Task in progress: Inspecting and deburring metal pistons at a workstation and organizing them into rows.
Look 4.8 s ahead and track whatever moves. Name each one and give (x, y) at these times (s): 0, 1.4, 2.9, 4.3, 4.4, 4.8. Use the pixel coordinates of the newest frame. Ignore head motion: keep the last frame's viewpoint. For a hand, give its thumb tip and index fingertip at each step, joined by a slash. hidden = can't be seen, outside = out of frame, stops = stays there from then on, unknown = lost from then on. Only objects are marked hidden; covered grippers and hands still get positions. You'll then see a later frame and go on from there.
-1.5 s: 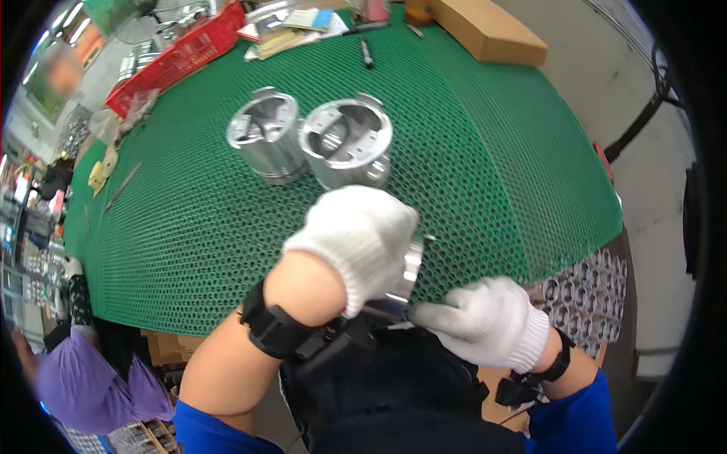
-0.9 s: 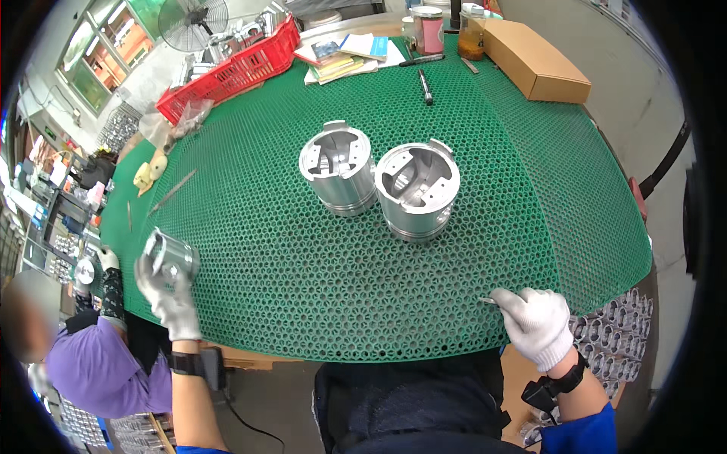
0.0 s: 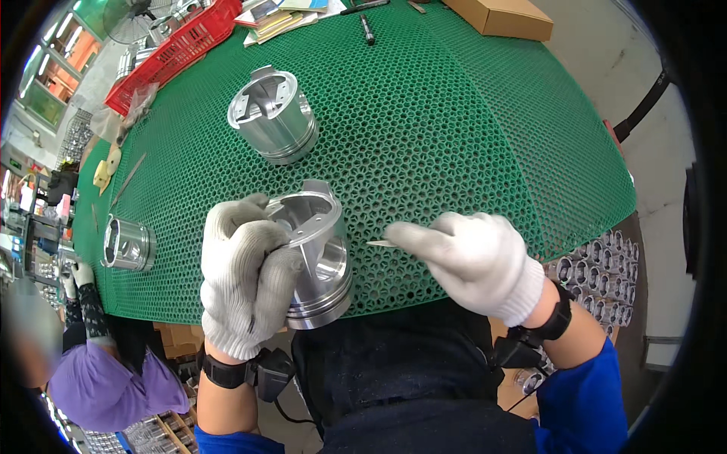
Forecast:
silver metal piston: (307, 255) (310, 250) (409, 272) (311, 263) (311, 267) (377, 288)
slim metal deburring tool: (392, 243) (434, 238) hidden hidden (463, 309) (417, 273)
left hand: (294, 260)/(281, 243) (344, 299)/(311, 280) (417, 267)/(407, 257) (297, 298)/(232, 245) (279, 285)/(256, 244) (381, 275)/(381, 234)
right hand: (433, 254)/(400, 234) (447, 253)/(421, 226) (502, 266)/(491, 267) (451, 327)/(437, 331) (469, 316)/(450, 328) (426, 289)/(424, 293)

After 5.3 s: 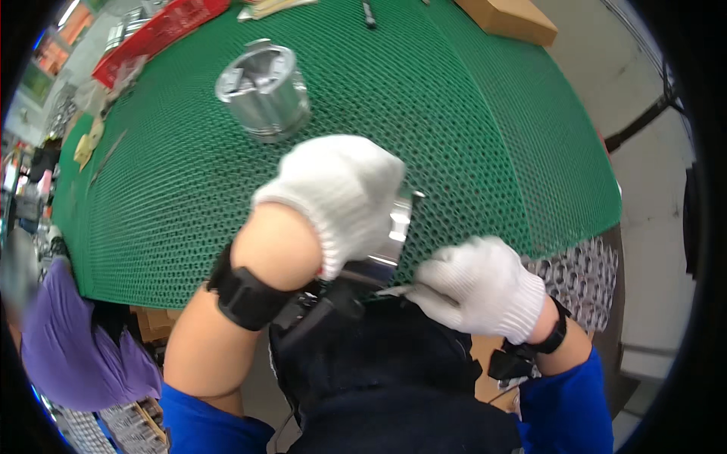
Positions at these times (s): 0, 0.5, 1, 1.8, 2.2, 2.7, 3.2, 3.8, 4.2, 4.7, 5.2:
silver metal piston: (375, 238) (125, 217) (109, 222) stops
silver metal piston: (265, 92) (265, 92) (268, 73) (299, 239) (298, 285) (298, 241) (319, 242) (383, 278) (404, 260) (338, 226) (316, 240)
slim metal deburring tool: (398, 291) hidden hidden (406, 229) (363, 300) (375, 297) (387, 293) (415, 293) (408, 287) (433, 293) (456, 298)
left hand: (364, 214)/(366, 197) (109, 223)/(98, 216) (312, 93)/(295, 86) (290, 263)/(273, 249) (332, 336)/(286, 322) (317, 307)/(276, 282) (348, 310)/(329, 286) (369, 271)/(386, 227) (385, 241)/(403, 205) (310, 213)/(286, 149) (277, 253)/(252, 203)
right hand: (413, 299)/(441, 291) (485, 223)/(484, 216) (498, 213)/(492, 202) (398, 241)/(364, 221) (399, 309)/(370, 304) (481, 239)/(443, 219) (414, 276)/(386, 266) (435, 297)/(430, 293) (426, 290)/(442, 288) (462, 303)/(460, 299) (462, 306)/(441, 317)

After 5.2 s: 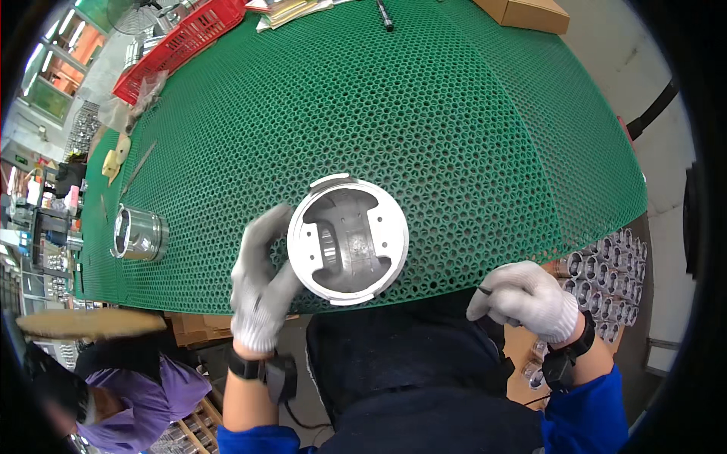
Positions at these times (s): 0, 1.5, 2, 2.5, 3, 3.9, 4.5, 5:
silver metal piston: (348, 239) (305, 237) (284, 195) (147, 233) stops
slim metal deburring tool: (486, 292) (469, 141) (492, 142) stops
bunch of four silver pistons: hidden hidden hidden hidden hidden (470, 437) (460, 437) (493, 429)
left hand: (310, 254)/(283, 207) (266, 290)/(251, 239) (292, 228)/(273, 191) (237, 265)/(229, 214) (310, 290)/(292, 234) (377, 318)/(387, 297) (342, 302)/(355, 278) (302, 280)/(321, 262)
right hand: (491, 299)/(471, 310) (489, 166)/(471, 126) (643, 279)/(646, 254) (553, 213)/(561, 184) (557, 204)/(562, 182) (439, 437)/(451, 433) (441, 425)/(442, 424) (485, 420)/(490, 413)

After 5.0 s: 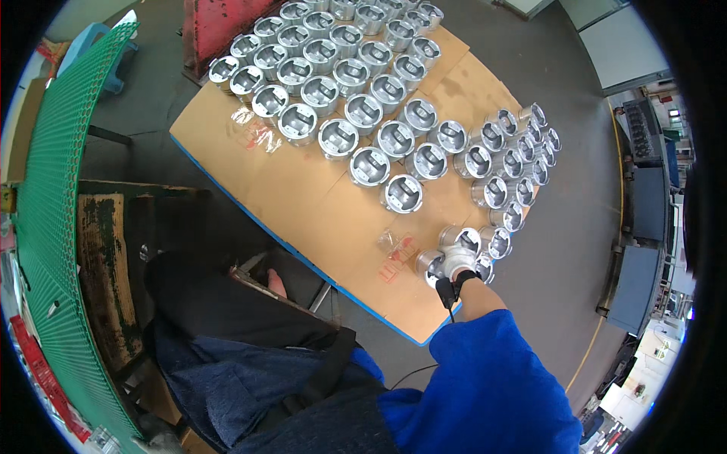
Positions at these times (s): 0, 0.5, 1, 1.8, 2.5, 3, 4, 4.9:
bunch of four silver pistons: (466, 254) (473, 249) (472, 251) (459, 261) (434, 269) (285, 92) (23, 209) (23, 209)
left hand: (136, 436)/(139, 414) (113, 414)/(118, 392) (106, 413)/(113, 393) (100, 405)/(109, 388) (143, 439)/(144, 422) (174, 436)/(173, 418) (147, 440)/(155, 415) (136, 440)/(144, 429)
right hand: (445, 261)/(442, 250) (461, 261)/(466, 238) (462, 266)/(473, 244) (451, 275)/(458, 252) (438, 279)/(435, 255) (322, 91)/(297, 22) (110, 7)/outside (420, 197)/(388, 174)

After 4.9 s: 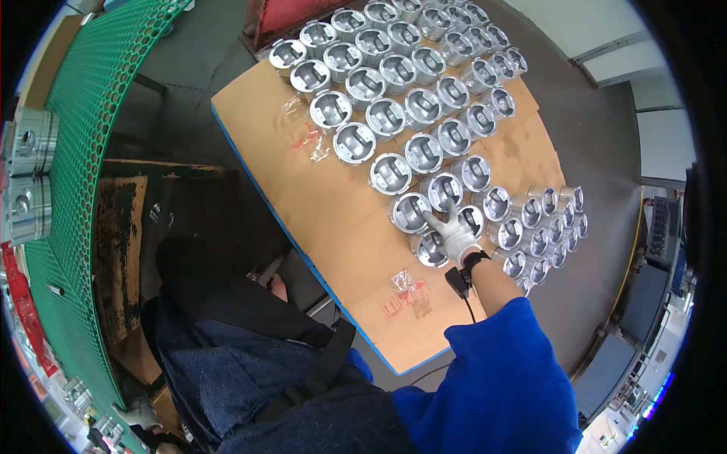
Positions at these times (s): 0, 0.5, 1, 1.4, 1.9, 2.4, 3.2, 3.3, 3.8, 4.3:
bunch of four silver pistons: (438, 219) (434, 218) (424, 221) (416, 272) (103, 428) (56, 362) (53, 352) stops
left hand: (110, 403)/(118, 392) (112, 407)/(119, 393) (121, 407)/(123, 389) (125, 407)/(128, 380) (143, 413)/(140, 368) (179, 440)/(182, 413) (112, 443)/(84, 383) (112, 408)/(69, 338) (110, 236)/(81, 172) (102, 235)/(78, 181)
right hand: (443, 245)/(421, 214) (433, 240)/(418, 221) (426, 238)/(425, 218) (426, 290)/(420, 258) unknown

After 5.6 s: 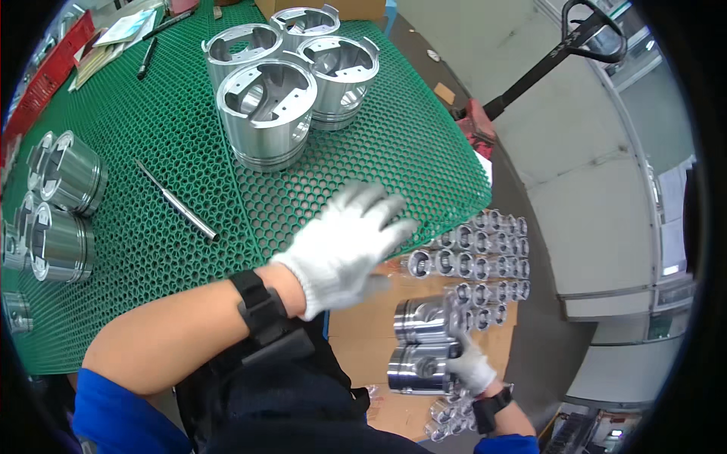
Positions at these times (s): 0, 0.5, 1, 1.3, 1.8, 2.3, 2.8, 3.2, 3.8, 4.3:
slim metal deburring tool: (177, 202) (177, 202) (177, 202) (177, 202) (177, 202) (177, 202) (177, 202) (177, 202) (167, 205) (98, 369)
bunch of four silver pistons: (432, 344) (453, 166) (425, 143) (433, 147) stops
bunch of four silver pistons: (435, 252) (435, 252) (435, 252) (435, 252) (435, 252) (428, 253) (411, 286) (396, 312) (431, 378) (258, 362)
left hand: (382, 280)/(416, 226) (409, 156)/(435, 167) (221, 252)/(223, 190) (209, 243)/(201, 209) (294, 318)/(338, 277) (289, 315)/(297, 272) (303, 314)/(325, 278) (342, 283)/(373, 253) (181, 230)/(197, 207) (155, 423)/(143, 419)
right hand: (438, 365)/(443, 335) (483, 191)/(473, 144) (439, 163)/(444, 116) (513, 169)/(520, 126) (412, 308)/(411, 299) (418, 272)/(421, 250) (415, 260)/(419, 252) (395, 311)/(397, 295) (437, 391)/(436, 373) (339, 407)/(285, 375)

